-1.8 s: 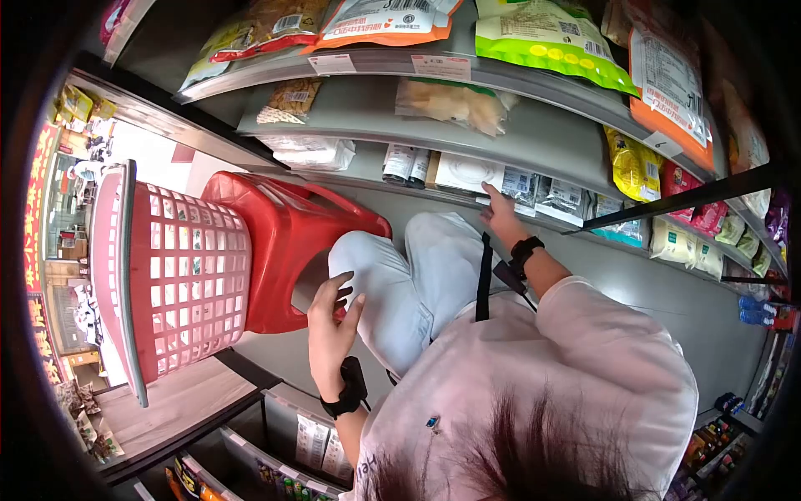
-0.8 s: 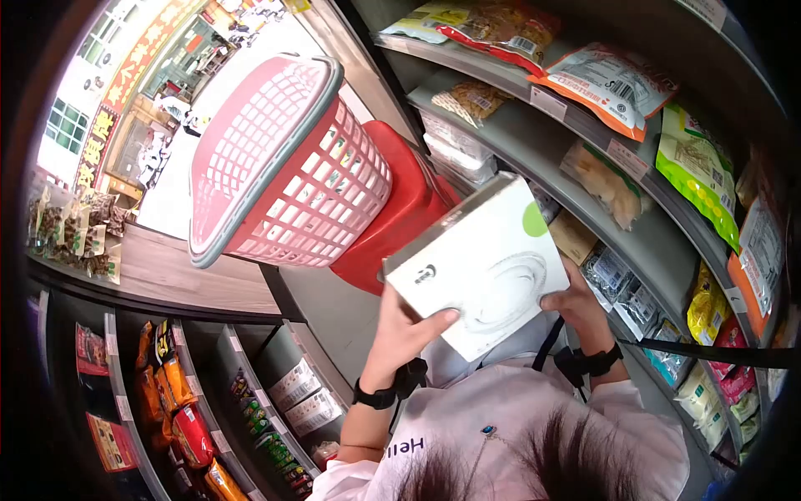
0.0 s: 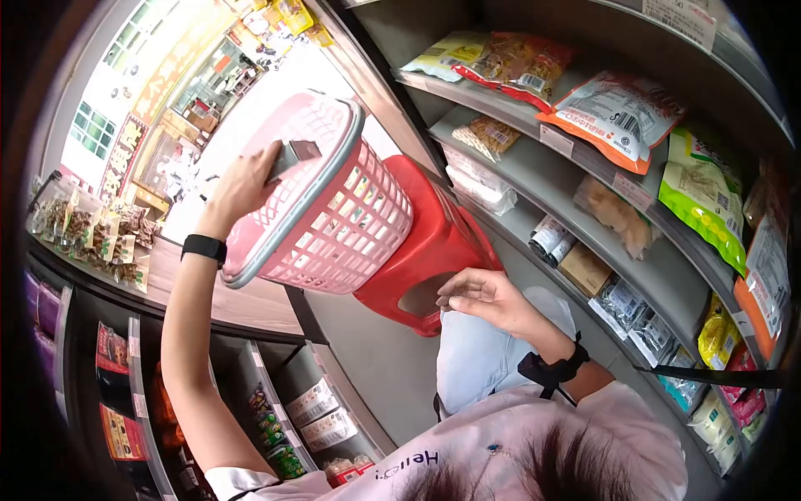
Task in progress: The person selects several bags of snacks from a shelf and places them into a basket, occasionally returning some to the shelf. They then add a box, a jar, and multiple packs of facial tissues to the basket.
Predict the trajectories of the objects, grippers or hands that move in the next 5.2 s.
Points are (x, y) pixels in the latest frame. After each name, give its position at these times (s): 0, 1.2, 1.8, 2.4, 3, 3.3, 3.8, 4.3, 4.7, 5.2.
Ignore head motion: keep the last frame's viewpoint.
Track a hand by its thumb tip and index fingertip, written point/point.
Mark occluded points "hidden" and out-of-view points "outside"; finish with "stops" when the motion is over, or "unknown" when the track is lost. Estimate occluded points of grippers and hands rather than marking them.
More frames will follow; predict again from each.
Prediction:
brown cardboard box: (583, 269) (583, 269) (582, 263) (516, 303) (183, 171) (287, 179) hidden hidden hidden hidden
left hand: (276, 179)/(276, 147) (484, 319)/(484, 303) (469, 326)/(469, 313) (499, 345)/(493, 317) (183, 229)/(150, 205) (256, 193)/(259, 176) (220, 245)/(219, 216) (474, 338)/(478, 321) (474, 334)/(477, 319) (469, 330)/(469, 316)
right hand: (453, 302)/(444, 292) (582, 282)/(587, 283) (593, 269)/(592, 276) (546, 331)/(537, 300) (462, 343)/(453, 319) (475, 330)/(468, 312) (569, 276)/(570, 274) (596, 271)/(590, 273) (597, 265)/(591, 272) (600, 254)/(596, 261)

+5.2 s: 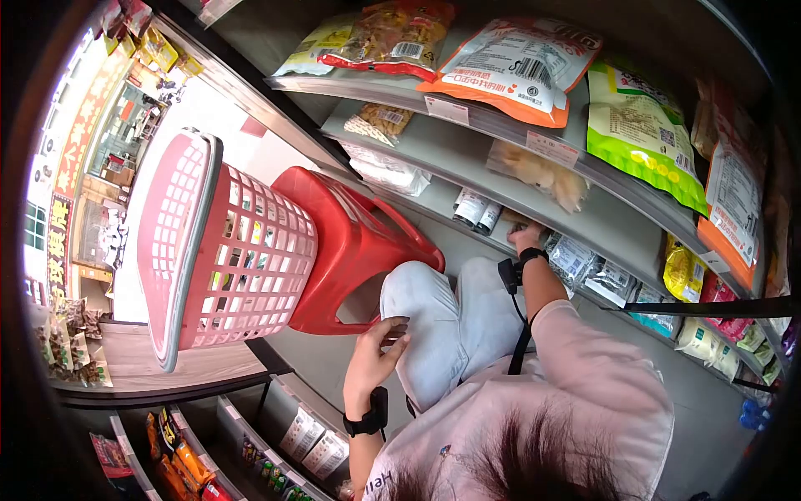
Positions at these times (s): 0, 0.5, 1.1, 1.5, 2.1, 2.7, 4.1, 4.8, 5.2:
brown cardboard box: (514, 219) (514, 219) (514, 230) (514, 239) (211, 328) (169, 236) (178, 238) stops
white-labelled jar with black lid: (469, 208) (469, 208) (469, 208) (469, 208) (469, 208) (469, 208) (398, 255) (131, 192) hidden
left hand: (407, 338)/(403, 322) (417, 326)/(413, 310) (411, 322)/(407, 306) (430, 316)/(417, 288) (226, 404)/(185, 379) (163, 273)/(149, 234) (417, 325)/(369, 279) (148, 205)/(125, 177) (172, 221)/(178, 186)
right hand: (533, 208)/(531, 216) (526, 210)/(538, 205) (534, 206)/(543, 204) (525, 248)/(523, 244) (468, 218)/(403, 244) (452, 221)/(397, 239) (408, 275)/(411, 224) (385, 314)/(369, 297) (426, 275)/(417, 262)

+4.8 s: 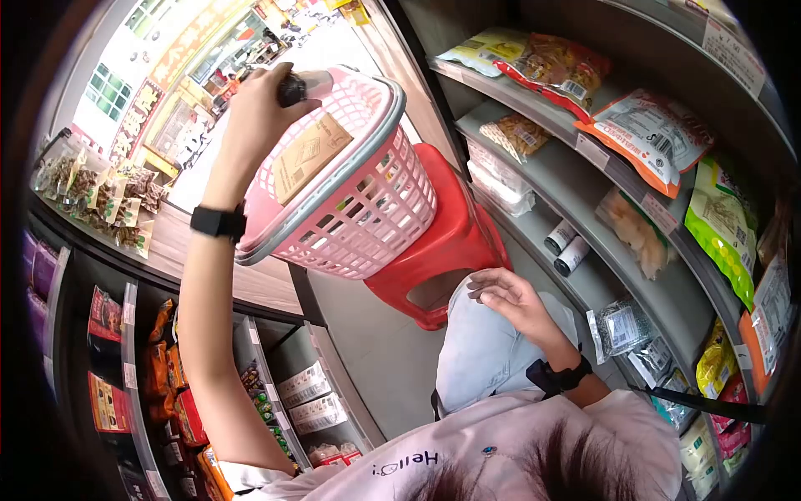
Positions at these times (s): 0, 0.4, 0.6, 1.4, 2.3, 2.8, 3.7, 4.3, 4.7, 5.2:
white-labelled jar with black lid: (572, 256) (572, 256) (572, 256) (579, 266) (192, 189) hidden hidden hidden hidden hidden
white-labelled jar with black lid: (559, 237) (559, 237) (559, 237) (559, 237) (559, 237) (559, 237) (568, 244) (492, 271) (269, 213) (354, 112)
left hand: (310, 107)/(295, 72) (336, 131)/(351, 106) (314, 213)/(321, 161) (447, 321)/(447, 304) (227, 212)/(176, 192) (257, 215)/(252, 196) (454, 332)/(453, 314) (491, 317)/(468, 267) (276, 265)/(218, 227) (359, 100)/(346, 100)
right hand: (485, 297)/(475, 278) (523, 281)/(517, 268) (541, 274)/(549, 252) (573, 263)/(594, 257) (492, 317)/(482, 296) (527, 299)/(523, 282) (564, 253)/(575, 237) (499, 315)/(506, 261) (484, 328)/(472, 302) (501, 325)/(495, 307)

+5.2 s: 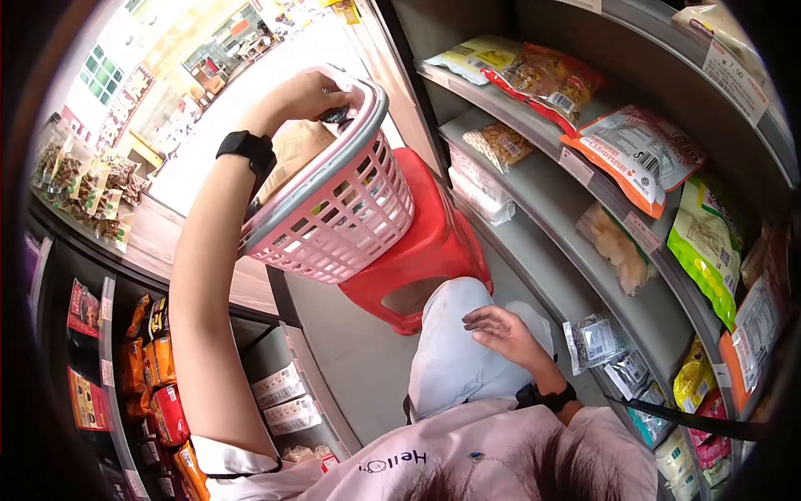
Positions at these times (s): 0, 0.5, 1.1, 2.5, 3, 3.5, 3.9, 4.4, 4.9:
clear bag of steel scourers: (595, 341) (595, 341) (585, 328) (272, 136) hidden hidden hidden hidden hidden
clear bag of steel scourers: hidden hidden hidden (587, 315) (580, 304) (565, 283) (487, 319) (141, 125) (238, 190)
left hand: (341, 102)/(328, 102) (350, 275)/(372, 223) (465, 367)/(470, 345) (224, 211)/(220, 177) (428, 362)/(434, 340) (418, 353)/(419, 327) (449, 355)/(482, 324) (127, 182)/(118, 167) (203, 234)/(202, 212)
right hand: (474, 337)/(469, 319) (563, 336)/(582, 314) (594, 334)/(604, 335) (513, 317)/(511, 297) (583, 309)/(603, 315) (575, 294)/(576, 301) (521, 319)/(501, 310) (504, 336)/(488, 325) (509, 323)/(499, 316)

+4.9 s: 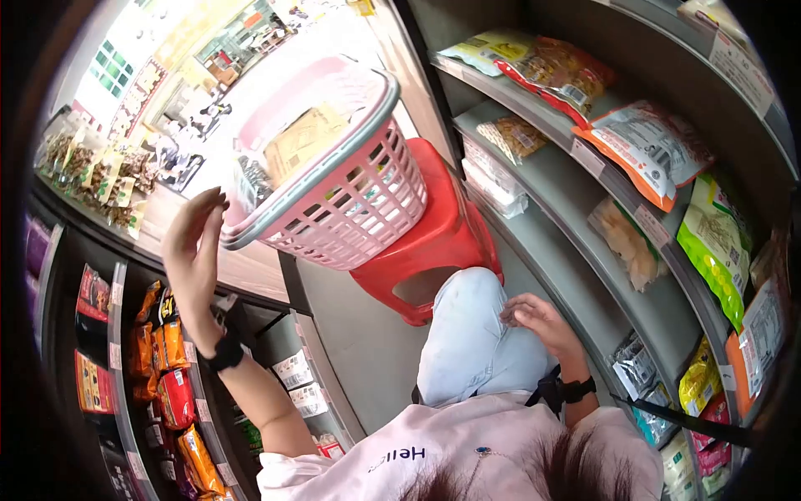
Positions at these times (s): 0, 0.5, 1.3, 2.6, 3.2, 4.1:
clear bag of steel scourers: (633, 367) (631, 359) (493, 280) (342, 93) stops
clear bag of steel scourers: hidden hidden (636, 360) (636, 360) (633, 357) (623, 339)
left hand: (216, 216)/(216, 195) (486, 363)/(492, 345) (498, 346)/(473, 283) (315, 204)/(329, 147) (453, 348)/(456, 329) (452, 344)/(455, 328)
right hand: (518, 314)/(509, 307) (626, 350)/(656, 356) (491, 326)/(527, 264) (600, 325)/(613, 317) (619, 352)/(646, 353) (610, 339)/(617, 335)

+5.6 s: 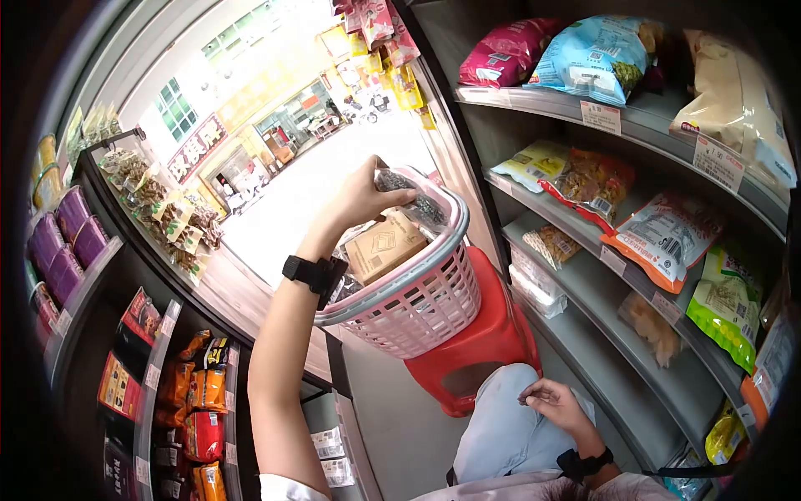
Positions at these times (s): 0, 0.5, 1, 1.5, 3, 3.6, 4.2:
white facial tissue pack: (537, 277) (537, 277) (537, 277) (537, 277) (533, 274) (533, 275) (540, 311)
left hand: (411, 197)/(381, 172) (420, 227)/(403, 213) (407, 239)/(404, 233) (426, 281)/(428, 254) (495, 399)/(496, 392) (486, 395)/(490, 388) (495, 404)/(500, 395)
right hand: (528, 401)/(525, 395) (521, 408)/(517, 403) (534, 404)/(530, 400) (557, 399)/(554, 395) (536, 292)/(553, 287) (564, 290)/(555, 282) (554, 345)/(573, 317)

